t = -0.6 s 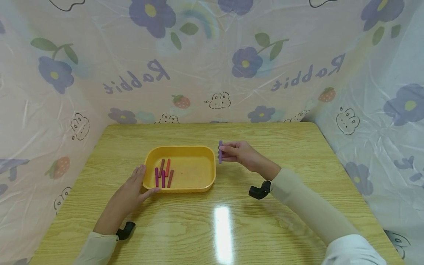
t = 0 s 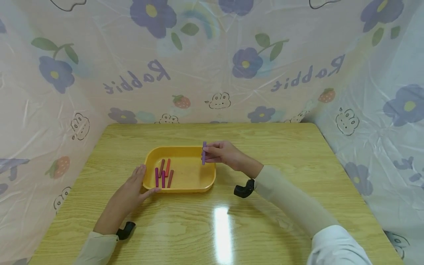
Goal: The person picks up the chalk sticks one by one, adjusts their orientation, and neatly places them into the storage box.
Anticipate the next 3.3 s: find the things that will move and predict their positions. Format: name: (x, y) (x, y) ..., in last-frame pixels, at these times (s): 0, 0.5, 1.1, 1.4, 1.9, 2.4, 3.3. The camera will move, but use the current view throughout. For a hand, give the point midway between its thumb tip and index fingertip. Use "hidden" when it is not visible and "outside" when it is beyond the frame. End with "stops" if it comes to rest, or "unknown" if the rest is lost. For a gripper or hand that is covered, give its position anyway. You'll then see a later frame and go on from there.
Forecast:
light purple chalk stick: (204, 153) (193, 160) (187, 164) (184, 165) (181, 167) (181, 167) (172, 168)
right hand: (206, 150) (193, 158) (187, 162) (184, 163) (182, 166) (180, 166) (187, 154)

